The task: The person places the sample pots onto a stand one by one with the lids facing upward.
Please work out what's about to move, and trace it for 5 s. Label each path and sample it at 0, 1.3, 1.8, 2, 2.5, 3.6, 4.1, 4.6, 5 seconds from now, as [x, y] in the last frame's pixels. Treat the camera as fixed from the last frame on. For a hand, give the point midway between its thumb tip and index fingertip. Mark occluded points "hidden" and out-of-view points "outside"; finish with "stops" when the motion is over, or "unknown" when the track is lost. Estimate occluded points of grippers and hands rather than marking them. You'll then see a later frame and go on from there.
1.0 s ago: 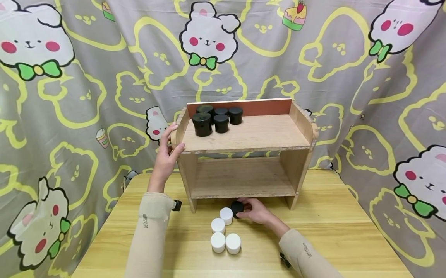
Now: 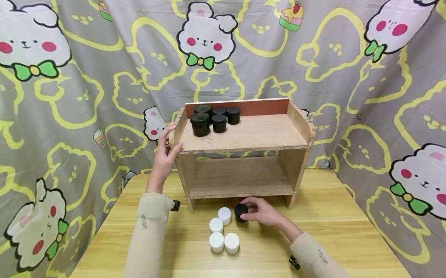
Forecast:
black sample pot: [241, 212] [238, 181] [238, 163] [239, 152] [241, 127] [235, 120] stops
right hand: [241, 213] [238, 180] [238, 161] [239, 149] [241, 125] [235, 115] stops

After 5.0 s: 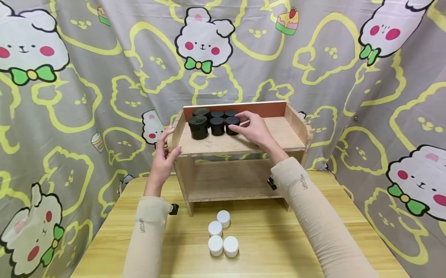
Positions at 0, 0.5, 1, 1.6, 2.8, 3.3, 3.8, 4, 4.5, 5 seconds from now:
white sample pot: [231, 246] [231, 246] [231, 246] [231, 246] [231, 246] [231, 246] [230, 245] [230, 243] [231, 221] [235, 192]
right hand: [232, 121] [233, 121] [233, 121] [237, 126] [231, 229] [230, 245] [229, 249] [228, 246] [230, 220] [234, 192]

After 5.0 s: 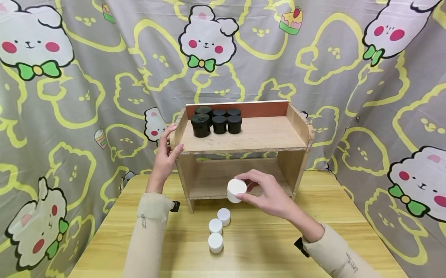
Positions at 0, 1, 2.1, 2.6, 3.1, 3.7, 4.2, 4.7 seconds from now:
white sample pot: [236, 190] [244, 137] [252, 113] [250, 116] stops
right hand: [235, 190] [243, 135] [253, 107] [251, 110] [250, 111] [249, 111] [253, 109] [236, 133]

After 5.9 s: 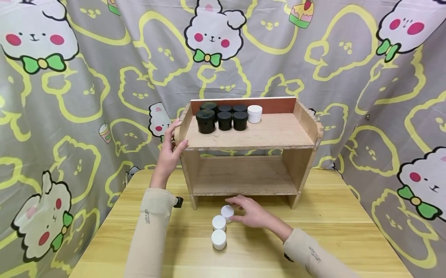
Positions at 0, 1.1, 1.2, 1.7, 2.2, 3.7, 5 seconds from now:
white sample pot: [227, 213] [230, 216] [230, 216] [231, 207] [237, 195] [260, 121] [257, 121]
right hand: [227, 211] [229, 217] [229, 217] [230, 209] [235, 196] [261, 117] [259, 116]

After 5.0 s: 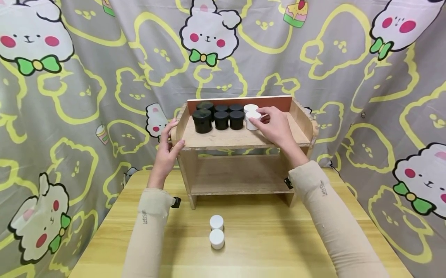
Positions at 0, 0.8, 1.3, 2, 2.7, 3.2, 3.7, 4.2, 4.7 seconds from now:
right hand: [255, 115] [255, 115] [255, 115] [255, 112] [256, 123] [235, 171] [220, 204] [216, 215] [216, 222]

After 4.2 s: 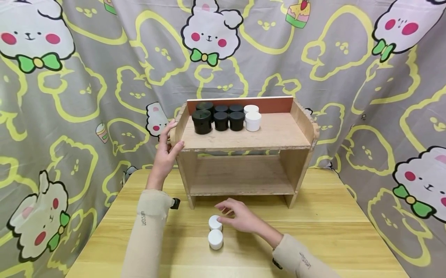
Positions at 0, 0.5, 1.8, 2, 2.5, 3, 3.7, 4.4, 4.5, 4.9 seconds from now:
white sample pot: [215, 223] [215, 222] [216, 218] [216, 217] [218, 208] [220, 198] [232, 180] [253, 149] [257, 142] [267, 124]
right hand: [216, 216] [215, 222] [215, 219] [215, 216] [216, 209] [220, 198] [231, 179] [255, 146] [259, 140] [269, 118]

